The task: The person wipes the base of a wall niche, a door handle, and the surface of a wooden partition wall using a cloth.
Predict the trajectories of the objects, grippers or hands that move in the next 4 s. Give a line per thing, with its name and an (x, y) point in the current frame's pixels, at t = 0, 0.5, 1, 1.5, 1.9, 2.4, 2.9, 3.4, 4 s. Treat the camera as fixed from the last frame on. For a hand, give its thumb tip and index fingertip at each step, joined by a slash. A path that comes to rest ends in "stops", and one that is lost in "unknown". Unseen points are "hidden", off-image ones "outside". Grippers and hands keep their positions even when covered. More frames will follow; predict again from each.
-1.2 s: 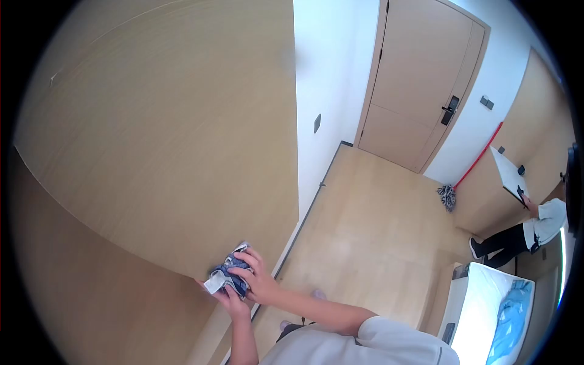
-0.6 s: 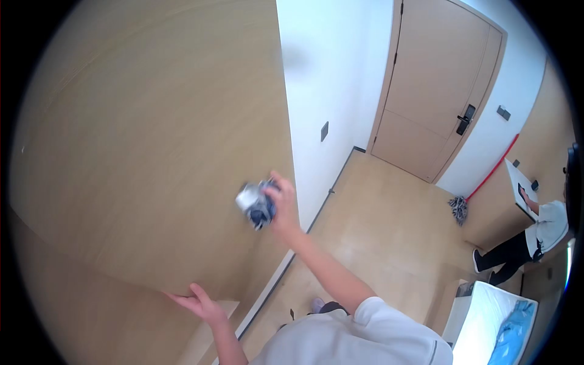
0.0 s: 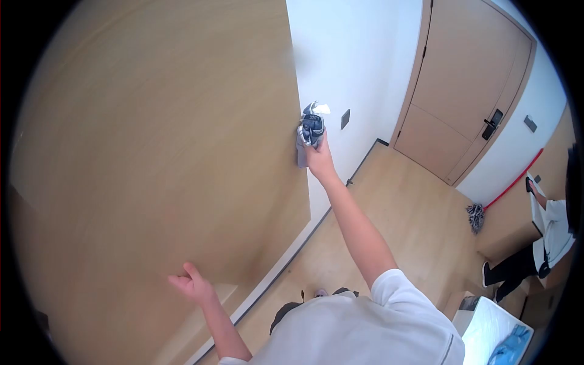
blue patterned cloth: (310, 132) (313, 166) (198, 247) (251, 253) (281, 256) (335, 256) (397, 249) (442, 257) (442, 198)
left hand: (183, 262)/(163, 262) (191, 252)/(165, 251) (200, 273)/(173, 261) (218, 267)/(203, 247) (259, 271)/(254, 243) (214, 236)/(222, 232) (307, 199)/(307, 201) (400, 195)/(399, 197) (417, 141)/(416, 143)
right hand: (304, 142)/(311, 120) (310, 170)/(316, 156) (206, 253)/(198, 240) (253, 262)/(254, 243) (280, 257)/(284, 246) (334, 249)/(329, 240) (405, 247)/(402, 233) (449, 253)/(447, 244) (446, 195)/(449, 191)

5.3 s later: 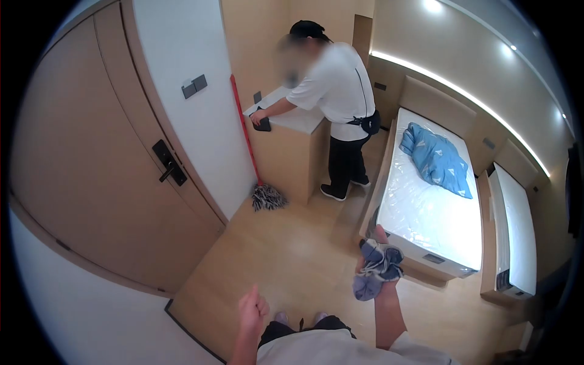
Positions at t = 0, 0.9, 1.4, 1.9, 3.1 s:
blue patterned cloth: (377, 267) (267, 280) (278, 289) (306, 297) (294, 302)
left hand: (252, 286)/(252, 304) (269, 290)/(262, 277) (263, 283)/(263, 274) (295, 305)/(298, 291) (300, 301)/(296, 293)
right hand: (393, 255)/(378, 228) (267, 280)/(269, 271) (290, 285)/(291, 283) (312, 289)/(319, 283) (309, 303)/(313, 288)

